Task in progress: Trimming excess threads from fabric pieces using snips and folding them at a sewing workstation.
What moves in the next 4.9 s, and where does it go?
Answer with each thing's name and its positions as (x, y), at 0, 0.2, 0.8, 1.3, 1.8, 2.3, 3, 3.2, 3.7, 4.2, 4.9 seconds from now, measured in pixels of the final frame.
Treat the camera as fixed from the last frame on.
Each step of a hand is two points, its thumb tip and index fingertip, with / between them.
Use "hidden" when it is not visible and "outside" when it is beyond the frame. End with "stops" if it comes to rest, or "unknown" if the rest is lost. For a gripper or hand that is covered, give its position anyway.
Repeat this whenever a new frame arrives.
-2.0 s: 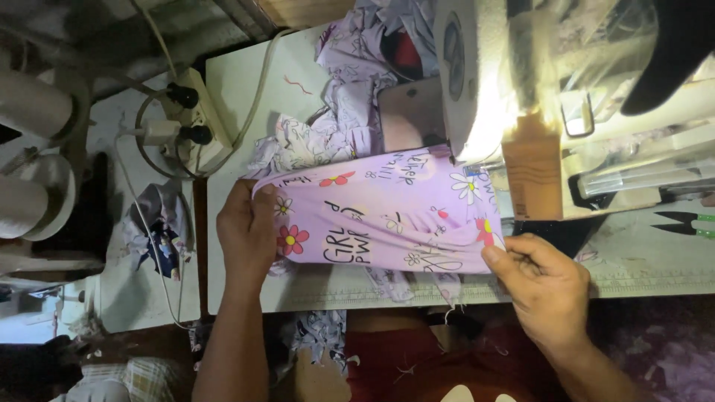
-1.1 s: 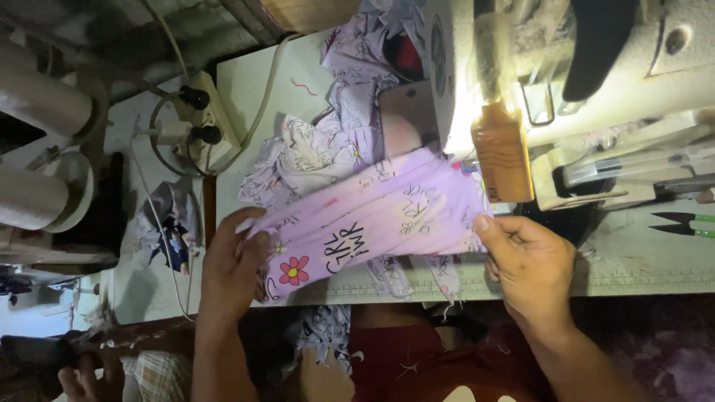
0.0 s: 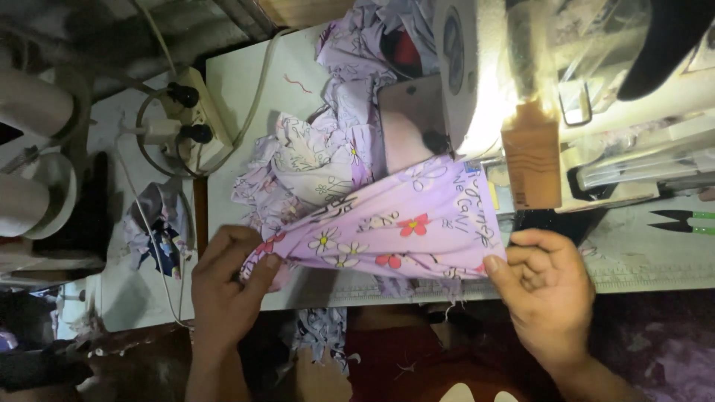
lilac floral printed garment: (397, 227) (391, 220) (394, 228) (400, 278) (404, 256) (437, 214) (425, 192) (427, 196) (396, 205) (405, 194) (425, 204)
left hand: (272, 257)/(274, 246) (277, 263)/(284, 262) (273, 284)/(295, 288) (313, 387)/(302, 400) (299, 339)/(303, 338) (408, 225)/(388, 216) (459, 229)/(479, 205) (456, 229)/(460, 195) (483, 234)/(469, 199) (470, 218)/(465, 219) (439, 218)/(460, 192)
right hand: (491, 263)/(518, 241) (485, 234)/(510, 226) (495, 223)/(483, 211) (478, 221)/(477, 203) (490, 242)/(498, 218) (505, 249)/(518, 232) (505, 253)/(520, 237) (502, 254)/(515, 240) (503, 243)/(509, 237) (499, 257)/(512, 243) (491, 252)/(508, 243)

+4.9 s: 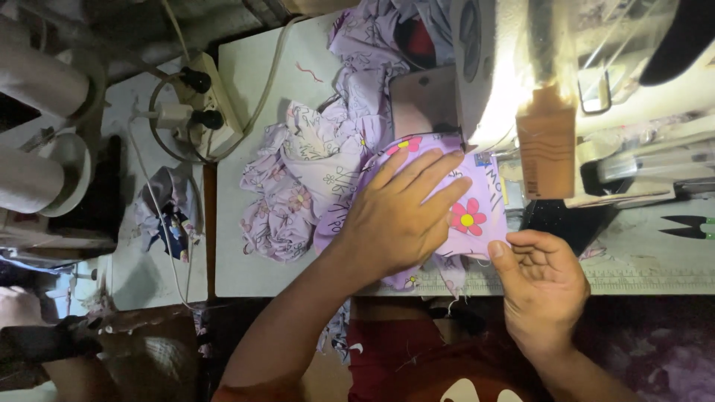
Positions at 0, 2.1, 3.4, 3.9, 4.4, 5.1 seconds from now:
lilac floral printed garment: (430, 195) (428, 189) (385, 229) (380, 187) stops
green-handled thread snips: (695, 227) (695, 227) (692, 233) (689, 223) (474, 237) (444, 214)
left hand: (444, 209)/(466, 183) (442, 139)/(443, 127) (389, 198)/(384, 212) (391, 208)/(392, 223) (399, 221)/(398, 238) (401, 221)/(401, 235)
right hand: (495, 246)/(513, 238) outside (680, 262)/(685, 239) (702, 232)/(685, 216) (470, 233)/(484, 217) (434, 215)/(447, 195)

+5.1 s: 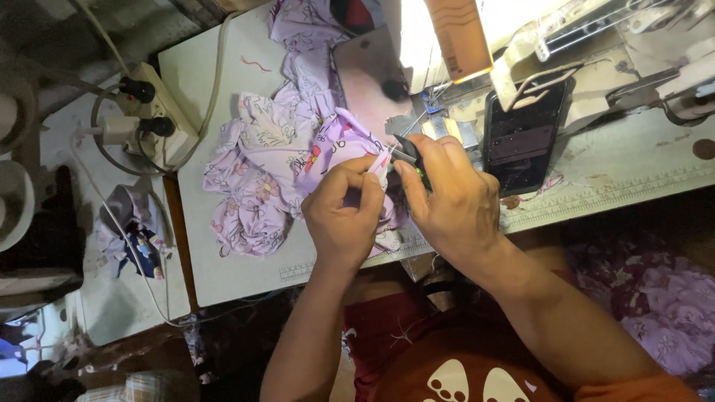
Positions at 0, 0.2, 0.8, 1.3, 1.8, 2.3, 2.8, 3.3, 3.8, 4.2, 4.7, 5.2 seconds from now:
lilac floral printed garment: (341, 145) (343, 147) (339, 148) (339, 148) (336, 150) (344, 209) (340, 215) (345, 216) (381, 214) (385, 213) (380, 217) (383, 219)
green-handled thread snips: (411, 159) (412, 159) (410, 157) (409, 157) (406, 160) (430, 214) (409, 225) (458, 246) (459, 248) (468, 238) (516, 255) (516, 219)
left hand: (371, 175)/(374, 189) (371, 176)/(372, 193) (370, 174)/(371, 193) (371, 176)/(372, 188) (372, 178)/(369, 193) (333, 256)/(317, 265) (341, 277)/(323, 292) (403, 276)/(404, 242) (426, 255)/(426, 248) (442, 258)/(442, 249) (437, 266)/(437, 255) (440, 252)/(433, 231)
right hand: (403, 162)/(412, 141) (400, 161)/(409, 144) (398, 161)/(405, 138) (396, 161)/(402, 139) (403, 162)/(400, 149) (399, 217)/(403, 188) (385, 231)/(376, 217) (419, 253)/(429, 255) (451, 256)/(461, 240) (454, 241)/(465, 225) (466, 239)/(479, 224) (479, 219)/(483, 227)

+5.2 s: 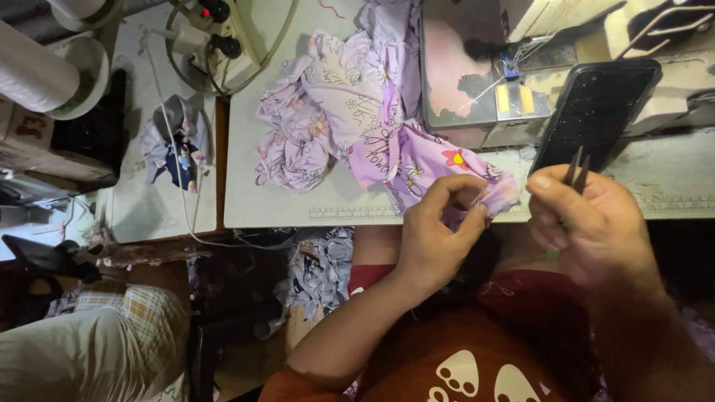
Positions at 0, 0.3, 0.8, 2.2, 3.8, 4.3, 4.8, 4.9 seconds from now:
lilac floral printed garment: (438, 165) (436, 163) (437, 158) (453, 173) hidden hidden hidden hidden
green-handled thread snips: (571, 190) (564, 225) (524, 202) (551, 197) hidden hidden hidden hidden
pale lilac inside-out floral garment: (391, 13) (391, 13) (391, 13) (391, 13) (391, 13) outside (317, 14) (238, 44)
left hand: (486, 207)/(485, 186) (507, 206)/(510, 198) (484, 195)/(482, 196) (484, 198)/(482, 183) (463, 186)/(452, 164) outside unknown
right hand: (534, 183)/(534, 193) (513, 205)/(523, 198) (509, 200)/(523, 187) (519, 200)/(511, 200) unknown

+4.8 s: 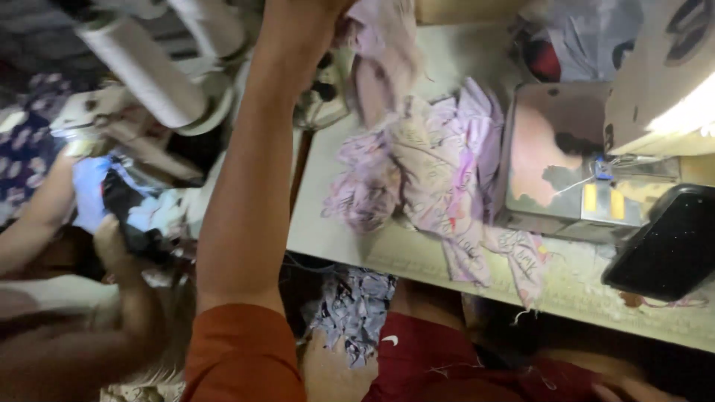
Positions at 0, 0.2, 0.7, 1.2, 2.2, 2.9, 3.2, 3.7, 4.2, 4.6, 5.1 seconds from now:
green-handled thread snips: hidden hidden (530, 301) (662, 306) outside outside outside outside stops
pale lilac inside-out floral garment: (420, 103) (353, 145) (400, 298) (399, 300) (482, 238) (470, 235) (459, 244) (450, 256) (409, 320) (453, 251) (447, 250)

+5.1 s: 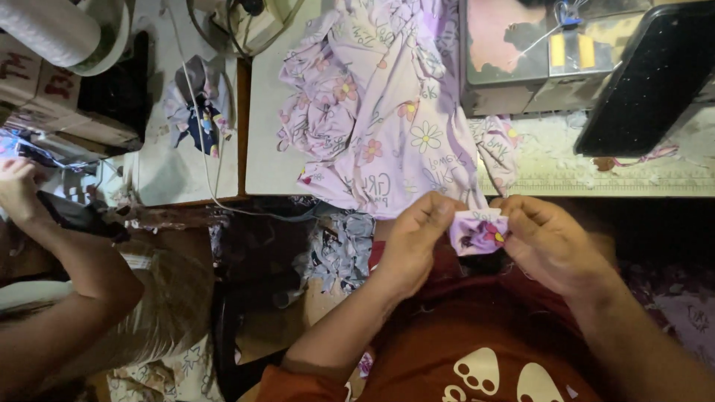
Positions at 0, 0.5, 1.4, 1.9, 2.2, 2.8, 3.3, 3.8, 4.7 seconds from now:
pale lilac inside-out floral garment: (402, 134) (406, 146) (404, 143) (407, 140) (406, 136) (435, 47) (432, 37) (420, 41) (420, 44)
left hand: (449, 205)/(459, 218) (466, 246)/(465, 219) (453, 225)/(456, 211) (451, 218)/(454, 218) (458, 225)/(466, 214) outside/(536, 5) outside outside outside
right hand: (512, 219)/(502, 226) (494, 217)/(495, 238) (480, 222)/(482, 207) (506, 222)/(507, 213) (526, 216)/(530, 199) (561, 72)/(548, 94) (573, 84)/(561, 93) (573, 76)/(556, 102) (567, 66)/(566, 44)

